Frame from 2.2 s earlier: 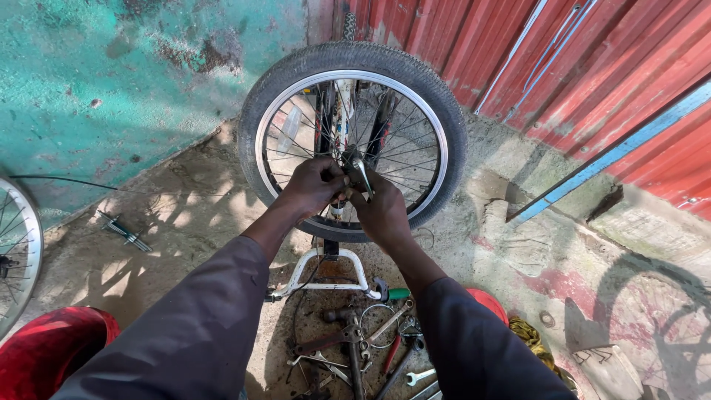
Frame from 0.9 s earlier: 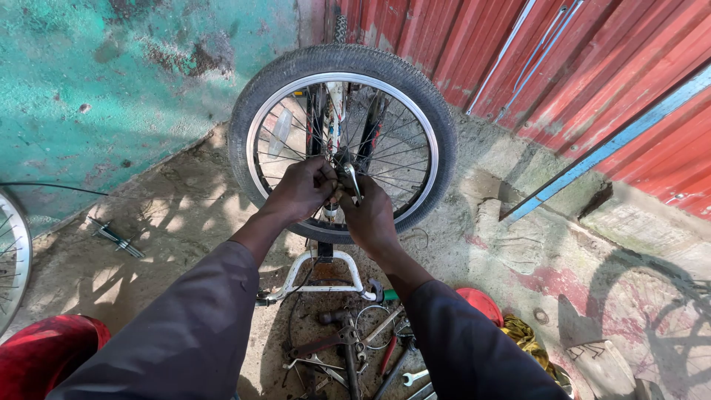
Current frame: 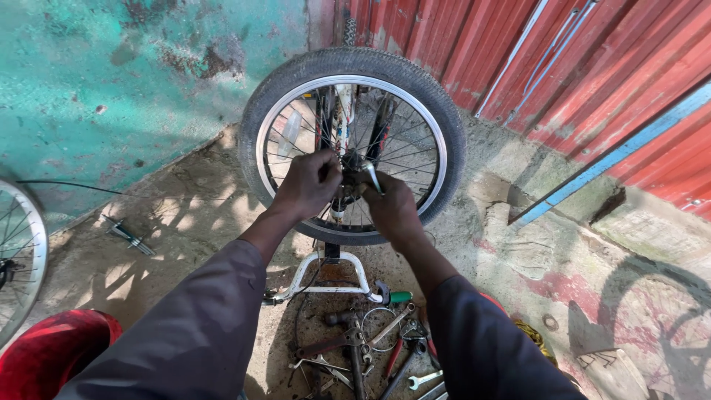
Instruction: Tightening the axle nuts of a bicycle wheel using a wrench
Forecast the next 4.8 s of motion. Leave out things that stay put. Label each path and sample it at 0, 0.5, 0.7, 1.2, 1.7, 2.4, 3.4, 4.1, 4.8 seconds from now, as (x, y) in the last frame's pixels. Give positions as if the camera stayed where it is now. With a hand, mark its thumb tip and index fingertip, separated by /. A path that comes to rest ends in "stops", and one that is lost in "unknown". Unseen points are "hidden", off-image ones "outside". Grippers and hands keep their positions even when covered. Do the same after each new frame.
silver combination wrench: (373, 179) (406, 173) (386, 216) (392, 271) (385, 352) stops
T-handle socket wrench: hidden hidden hidden outside outside outside (329, 359) (353, 362) (462, 246)
left hand: (339, 170)/(339, 179) (329, 258)/(328, 255) (308, 261)/(301, 255) (336, 334)/(331, 309) outside outside (322, 361)/(329, 361) (328, 327)/(367, 349) (364, 248)/(371, 263)
right hand: (359, 190)/(354, 182) (393, 173)/(387, 185) (391, 213)/(389, 220) (382, 318)/(379, 296) (407, 373)/(404, 350) (407, 375)/(405, 356) (405, 373)/(394, 349) (377, 347)/(370, 332) (445, 258)/(429, 263)

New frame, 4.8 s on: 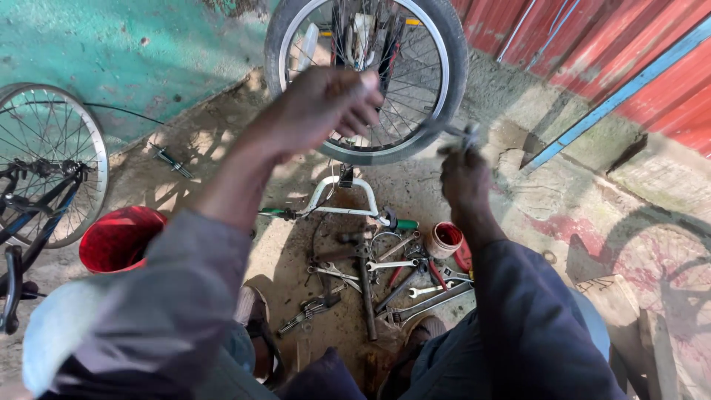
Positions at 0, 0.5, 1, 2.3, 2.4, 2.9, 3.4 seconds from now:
T-handle socket wrench: (458, 136) (409, 169) (411, 153) (335, 273) stops
left hand: (369, 87)/(376, 117) (333, 135)/(332, 138) (332, 130)/(334, 130) (366, 229)/(359, 226) (368, 226)/(361, 224) (378, 269)/(368, 273) (408, 265)/(407, 271)
right hand: (445, 155)/(432, 160) (405, 175)/(395, 185) (396, 171)/(390, 191) (437, 167)/(421, 158) (473, 154)/(457, 151) (489, 314)/(503, 320) (516, 329)/(524, 341)

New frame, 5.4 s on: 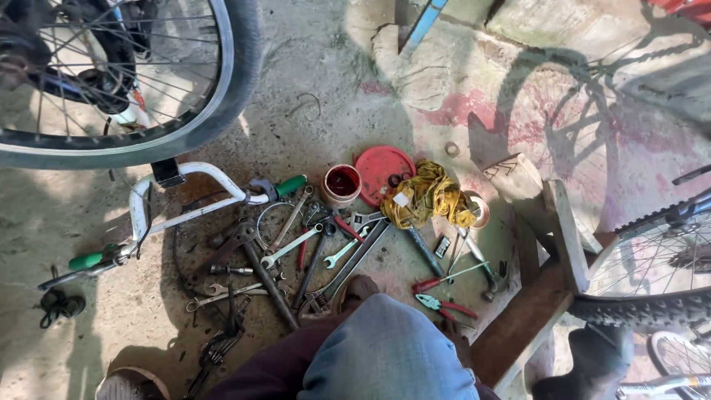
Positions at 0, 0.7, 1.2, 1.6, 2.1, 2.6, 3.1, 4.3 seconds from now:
blue-handled flat cone wrench: (425, 252) (430, 263) (383, 125) outside (175, 50) outside outside outside
bicycle wheel with black tire: (78, 56) (78, 56) (78, 56) (78, 56) (78, 56) (78, 56) outside outside
left hand: (415, 304)/(414, 286) (420, 282)/(431, 246) (352, 156)/(357, 169) (170, 208)/(165, 222) outside/(21, 86) outside outside outside
right hand: (421, 388)/(427, 375) (445, 266)/(450, 266) (367, 130)/(369, 139) outside (197, 88)/(178, 57) outside outside outside

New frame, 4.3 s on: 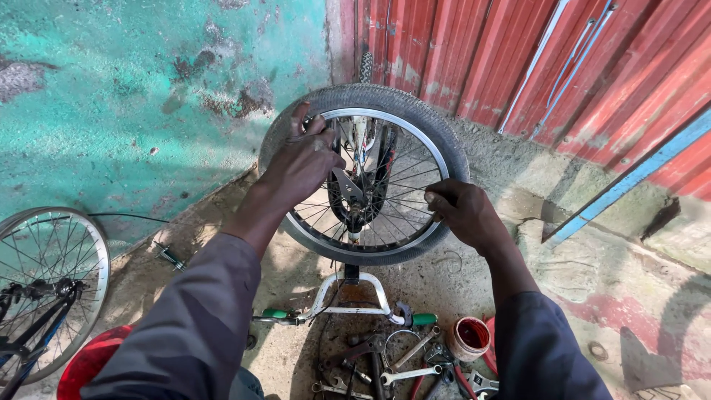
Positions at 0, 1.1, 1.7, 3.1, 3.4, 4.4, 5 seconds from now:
blue-handled flat cone wrench: (344, 182) (355, 185) (326, 205) (328, 204) (331, 205) (333, 209) (338, 209)
bicycle wheel with black tire: (364, 176) (367, 177) (366, 180) (368, 179) (367, 177) (341, 182) (341, 182)
left hand: (332, 161)/(342, 174) (350, 162)/(349, 175) (309, 214)/(308, 209) (307, 206)/(311, 203) (309, 212)/(313, 212) (308, 227)/(314, 224) (308, 226)/(318, 223)
right hand: (428, 192)/(428, 191) (450, 202)/(468, 198) (451, 203)/(465, 197) (452, 204)/(467, 200) (451, 204)/(470, 198) (375, 381)/(382, 379) outside/(348, 390)

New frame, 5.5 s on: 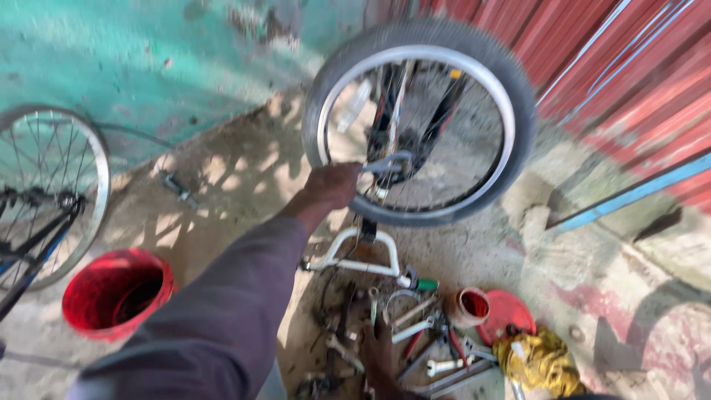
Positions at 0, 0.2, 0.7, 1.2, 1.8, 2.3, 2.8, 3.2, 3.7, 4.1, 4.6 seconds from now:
silver combination wrench: (412, 330) (412, 330) (412, 330) (412, 330) (412, 330) (412, 330) (410, 324) (418, 322) (392, 191) (383, 194) (384, 191)
L-shaped socket wrench: (373, 308) (408, 268) (405, 181) (412, 173) (399, 244) (347, 360) (347, 360) (347, 360) hidden hidden hidden
left hand: (357, 175)/(358, 177) (358, 175)/(358, 177) (359, 184)/(355, 175) (351, 155)/(348, 165) (361, 159)/(352, 162) (364, 160)/(337, 169) (356, 160)/(343, 167) (361, 164)/(352, 168) (356, 167)/(349, 170) (357, 169)/(345, 178) (356, 172)/(352, 173)
right hand: (368, 317)/(361, 320) (406, 268)/(384, 279) (412, 178)/(392, 192) (408, 161)/(392, 173) (407, 226)/(395, 231) (358, 342)/(363, 349) (392, 329)/(417, 324) (408, 318)/(412, 319) (392, 216)/(382, 229) (380, 208)/(365, 209) (380, 202)/(355, 210)

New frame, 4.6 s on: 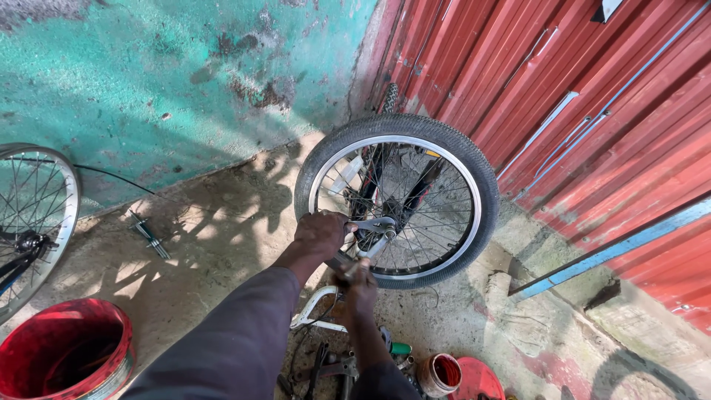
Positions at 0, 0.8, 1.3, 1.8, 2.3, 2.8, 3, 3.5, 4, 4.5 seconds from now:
silver combination wrench: (374, 249) (393, 194) (362, 209) (393, 243) (378, 250) (380, 255) (385, 253) (381, 251) (381, 250) (393, 251)
blue-handled flat cone wrench: (367, 224) (359, 223) (334, 208) (357, 205) (356, 198) stops
left hand: (345, 230)/(339, 230) (344, 215)/(335, 222) (329, 226)/(324, 223) (330, 195)/(329, 191) (342, 182)/(326, 178) (353, 181)/(348, 183) (333, 198)/(330, 184) (367, 193)/(355, 193) (366, 199)/(367, 196) (368, 197)/(368, 197)
right hand: (368, 259)/(343, 265) (390, 181)/(424, 154) (324, 202)/(330, 194) (354, 286)/(363, 282) (376, 261)/(374, 264) (379, 267)/(362, 271) (384, 268)/(368, 275) (380, 268)/(367, 273) (376, 267)/(370, 271) (399, 266)/(385, 272)

